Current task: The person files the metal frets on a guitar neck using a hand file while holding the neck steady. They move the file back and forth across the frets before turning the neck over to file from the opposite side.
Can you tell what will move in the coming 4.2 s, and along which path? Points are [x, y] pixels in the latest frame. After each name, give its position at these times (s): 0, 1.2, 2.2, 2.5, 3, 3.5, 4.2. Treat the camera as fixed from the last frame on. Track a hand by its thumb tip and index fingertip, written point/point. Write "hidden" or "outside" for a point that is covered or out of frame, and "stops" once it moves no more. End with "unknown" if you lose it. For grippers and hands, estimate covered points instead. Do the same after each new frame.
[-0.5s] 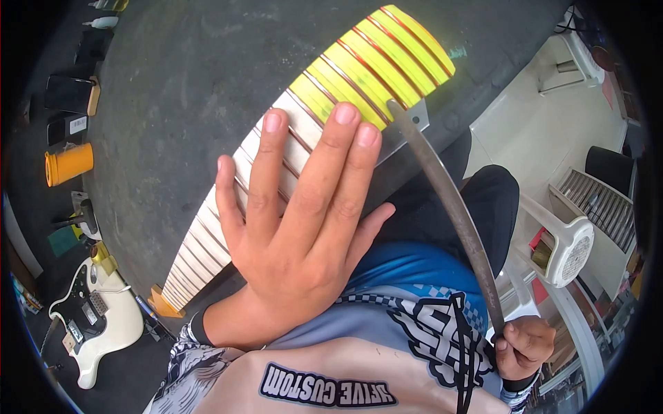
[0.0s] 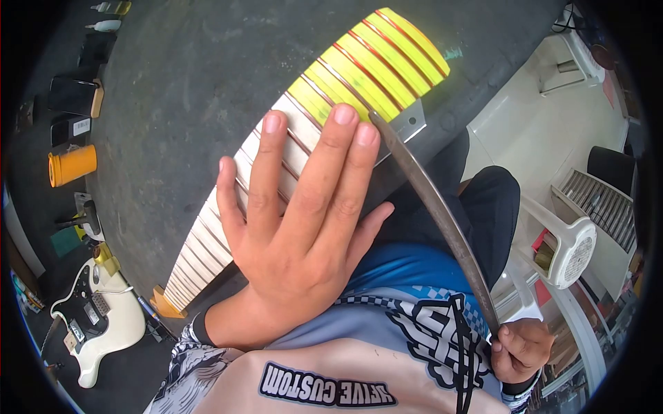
long metal hand file: [444, 219] [389, 129] [454, 201] [451, 216] [378, 119] [379, 125] [370, 94]
right hand: [495, 343]/[500, 328] [496, 303]/[489, 260] [513, 343]/[513, 328] [509, 350]/[513, 332] [489, 297]/[480, 252] [488, 302]/[479, 257] [485, 275]/[480, 226]

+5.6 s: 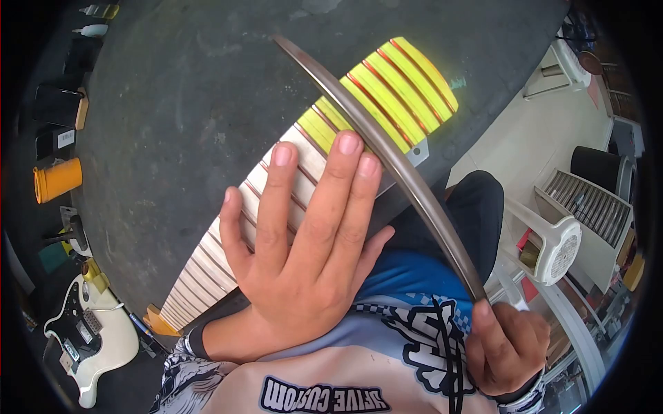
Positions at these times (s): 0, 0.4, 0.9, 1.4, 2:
long metal hand file: [397, 162] [388, 147] [393, 149] [397, 153] [391, 140]
right hand: [485, 326]/[483, 300] [483, 323]/[475, 289] [482, 326]/[476, 293] [485, 331]/[479, 301] [483, 325]/[474, 289]

